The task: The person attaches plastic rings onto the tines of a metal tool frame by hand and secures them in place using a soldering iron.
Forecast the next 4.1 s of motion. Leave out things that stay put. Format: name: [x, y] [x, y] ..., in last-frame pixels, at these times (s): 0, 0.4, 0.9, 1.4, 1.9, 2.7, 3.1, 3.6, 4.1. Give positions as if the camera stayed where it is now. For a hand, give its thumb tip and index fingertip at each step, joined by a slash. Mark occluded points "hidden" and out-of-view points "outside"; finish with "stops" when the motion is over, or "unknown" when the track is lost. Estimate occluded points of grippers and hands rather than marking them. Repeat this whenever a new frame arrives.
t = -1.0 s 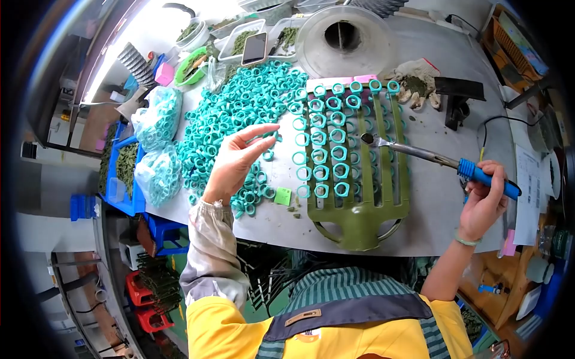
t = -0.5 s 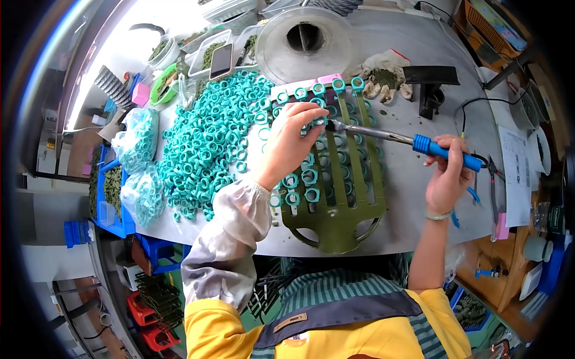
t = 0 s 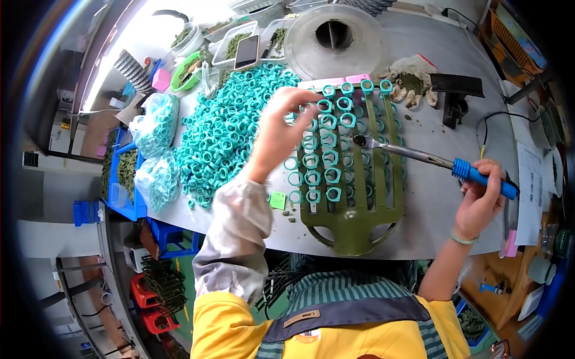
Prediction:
blue-handled soldering iron: [438, 162] [437, 169] [440, 169] [433, 162] [441, 178] [443, 182] [437, 179] [445, 194] [446, 196]
teal plastic ring: hidden [264, 147] [265, 135] [355, 140] [349, 137] stops
teal plastic ring: hidden hidden hidden hidden [267, 124] [306, 152] [355, 158] stops
teal plastic ring: hidden hidden hidden hidden hidden hidden hidden [265, 120] [263, 139]
left hand: [317, 113]/[316, 98] [257, 161]/[268, 148] [266, 146]/[267, 127] [352, 148]/[362, 134] [277, 122]/[280, 113] [304, 164]/[311, 144] [353, 168]/[364, 153] [268, 125]/[268, 117] [268, 147]/[269, 131]
right hand: [494, 170]/[481, 173] [495, 177]/[482, 179] [497, 179]/[483, 181] [480, 169]/[467, 169] [496, 180]/[484, 186] [498, 187]/[485, 193] [482, 183]/[471, 186] [500, 193]/[488, 200] [503, 199]/[490, 206]

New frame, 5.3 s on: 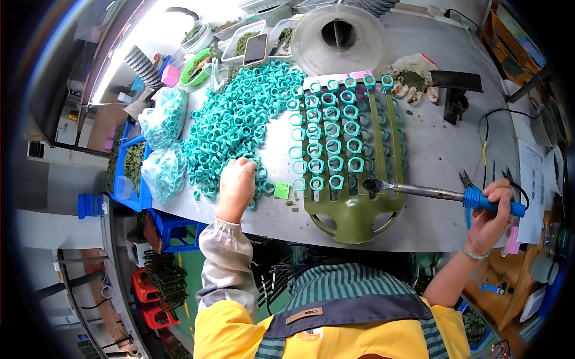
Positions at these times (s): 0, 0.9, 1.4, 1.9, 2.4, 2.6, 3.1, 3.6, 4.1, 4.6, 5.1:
teal plastic ring: hidden hidden hidden [270, 141] [280, 162] [280, 162] [280, 162] hidden hidden hidden hidden
teal plastic ring: hidden hidden hidden hidden hidden hidden [282, 109] [281, 145] [282, 138] [288, 155] [360, 187]
left hand: [254, 171]/[256, 166] [272, 119]/[270, 109] [271, 120]/[273, 108] [267, 144]/[274, 130] [270, 118]/[273, 111] [274, 121]/[279, 117] [279, 107]/[283, 103] [282, 151]/[289, 140] [286, 147]/[284, 133] [283, 162]/[291, 149] [355, 193]/[367, 180]
right hand: [504, 194]/[492, 201] [508, 195]/[495, 203] [509, 197]/[497, 206] [510, 197]/[498, 207] [513, 200]/[499, 208] [512, 200]/[500, 208] [515, 202]/[502, 212] [514, 201]/[501, 209] [514, 204]/[500, 210] [506, 202]/[494, 209] [486, 196]/[475, 204]

